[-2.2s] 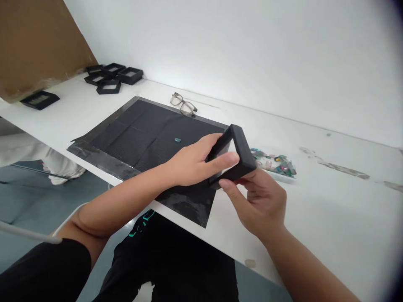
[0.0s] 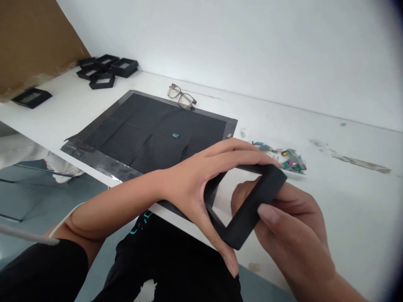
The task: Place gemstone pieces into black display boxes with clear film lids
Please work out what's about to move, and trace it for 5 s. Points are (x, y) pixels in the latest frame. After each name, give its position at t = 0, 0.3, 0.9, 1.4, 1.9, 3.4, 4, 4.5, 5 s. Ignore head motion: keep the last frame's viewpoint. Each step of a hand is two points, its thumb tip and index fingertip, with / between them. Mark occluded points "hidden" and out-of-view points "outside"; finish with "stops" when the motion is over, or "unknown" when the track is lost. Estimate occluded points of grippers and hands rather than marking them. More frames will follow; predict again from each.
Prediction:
black hinged display box with clear film: (242, 201) (246, 208) (246, 210) (237, 201) (237, 199) (216, 161) (238, 189) (238, 194) (234, 193)
left hand: (224, 282)/(285, 169) (224, 280)/(286, 175) (210, 289)/(283, 177) (225, 270)/(282, 175) (224, 263)/(276, 179) (163, 201)/(233, 84) (209, 259)/(291, 152) (211, 258)/(283, 167) (209, 254)/(278, 177)
right hand: (253, 197)/(248, 215) (250, 206)/(241, 217) (259, 212)/(249, 227) (244, 198)/(229, 208) (241, 197)/(229, 205) (265, 188)/(248, 194) (254, 194)/(249, 207) (248, 195)/(237, 204) (236, 191)/(237, 205)

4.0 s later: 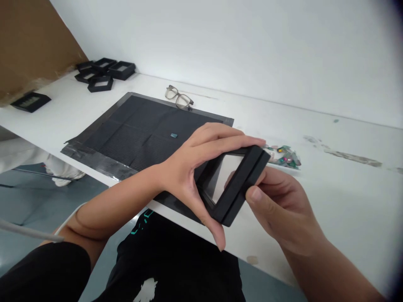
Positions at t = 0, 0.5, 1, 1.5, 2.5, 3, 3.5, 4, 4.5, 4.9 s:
black hinged display box with clear film: (232, 183) (232, 188) (229, 188) (238, 174) (238, 165) (236, 147) (221, 136) (226, 136) stops
left hand: (206, 249)/(277, 146) (209, 249)/(272, 160) (207, 246)/(268, 170) (197, 150)/(225, 101) (223, 165)/(228, 113) (227, 129)/(215, 145) (203, 115)/(213, 152) (235, 148)/(207, 191) (256, 174)/(213, 196) (254, 176)/(212, 198)
right hand: (247, 187)/(242, 199) (242, 188)/(232, 197) (231, 186)/(233, 199) (320, 201)/(300, 212) (304, 215)/(274, 216) (272, 200)/(248, 201) (229, 196)/(219, 191) (241, 189)/(232, 187) (252, 195)/(238, 192) (240, 200)/(235, 191)

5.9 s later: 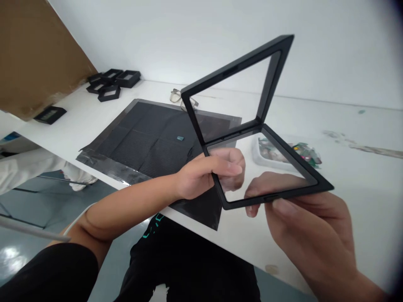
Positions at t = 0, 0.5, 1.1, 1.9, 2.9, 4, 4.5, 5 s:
black hinged display box with clear film: (249, 134) (243, 137) (226, 147) (233, 124) (252, 128) (257, 133) (250, 137) (250, 137)
left hand: (244, 168)/(227, 176) (244, 155)/(243, 189) (232, 132)/(211, 172) (229, 176)/(229, 157) (240, 154)/(215, 150) (249, 140)/(210, 161) (235, 165)/(209, 154) (230, 166)/(214, 155)
right hand: (270, 193)/(254, 200) (257, 194)/(250, 194) (234, 213)/(231, 212) (273, 206)/(248, 209) (242, 185)/(247, 196) (239, 186)/(255, 205) (236, 187)/(251, 205) (236, 187)/(251, 203)

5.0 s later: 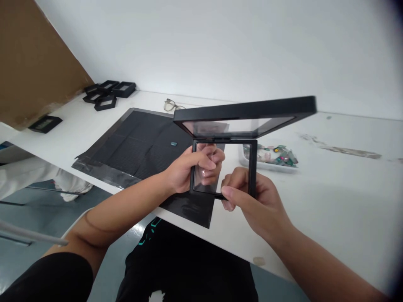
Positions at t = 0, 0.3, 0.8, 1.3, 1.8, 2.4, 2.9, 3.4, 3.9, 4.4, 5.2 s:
black hinged display box with clear film: (229, 141) (228, 141) (230, 140) (230, 138) (228, 139) (228, 139) (228, 139) (228, 139) (229, 141) (222, 142) (196, 131)
left hand: (214, 166)/(201, 157) (217, 164)/(205, 159) (225, 163)/(201, 162) (228, 167)/(199, 157) (229, 163)/(219, 157) (230, 157)/(210, 165) (231, 156)/(209, 156) (229, 149)/(221, 153) (229, 163)/(213, 155) (227, 151)/(213, 153) (198, 135)/(198, 128)
right hand: (220, 185)/(234, 198) (222, 185)/(236, 200) (220, 182)/(236, 197) (220, 180)/(236, 194) (221, 180)/(237, 193) (221, 178)/(238, 193) (221, 178)/(238, 191) (221, 176)/(235, 189) (220, 177)/(231, 188) (210, 171)/(219, 183) (294, 155)/(290, 152)

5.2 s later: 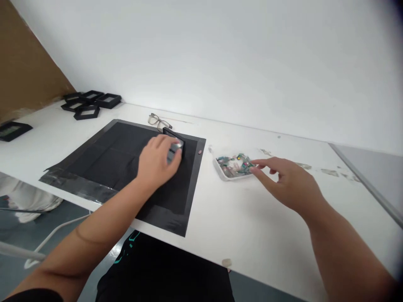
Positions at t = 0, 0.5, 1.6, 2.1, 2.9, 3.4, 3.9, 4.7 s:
clear plastic tray of gemstone pieces: (235, 166) (237, 183) (230, 197) stops
small teal gemstone piece: hidden hidden hidden hidden (226, 178) (209, 171) (216, 180) (210, 181)
left hand: (177, 150)/(177, 143) (235, 205)/(229, 189) (219, 201)/(232, 204) (233, 214)/(232, 199) (221, 178)/(224, 175) (207, 170)/(217, 169) (217, 177)/(221, 177) (202, 183)/(212, 183)
right hand: (252, 167)/(250, 165) (233, 184)/(237, 187) (227, 188)/(217, 191) (231, 179)/(227, 181) (232, 179)/(234, 185) (237, 173)/(243, 185) (237, 173)/(243, 185) (232, 176)/(251, 193)

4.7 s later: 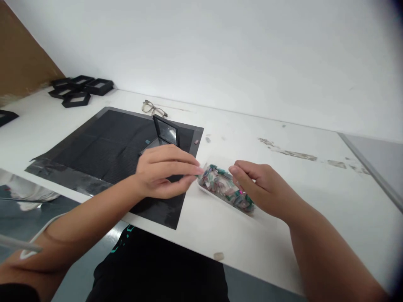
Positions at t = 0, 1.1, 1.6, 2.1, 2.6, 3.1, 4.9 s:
black hinged display box with clear film: (163, 136) (163, 136) (163, 136) (163, 136) (163, 136) (163, 136) (155, 142)
small teal gemstone piece: (201, 171) (158, 144) (156, 147) (153, 140) stops
left hand: (192, 174)/(202, 173) (155, 143)/(160, 142) (156, 149)/(158, 146) (152, 143)/(155, 129) (145, 140)/(148, 134) (139, 142)/(142, 135) (149, 154)/(150, 141)
right hand: (228, 166)/(248, 185) (219, 179)/(240, 191) (219, 181)/(240, 192) (218, 186)/(222, 186) (221, 186)/(223, 191) (218, 186)/(208, 186) (225, 183)/(243, 194)

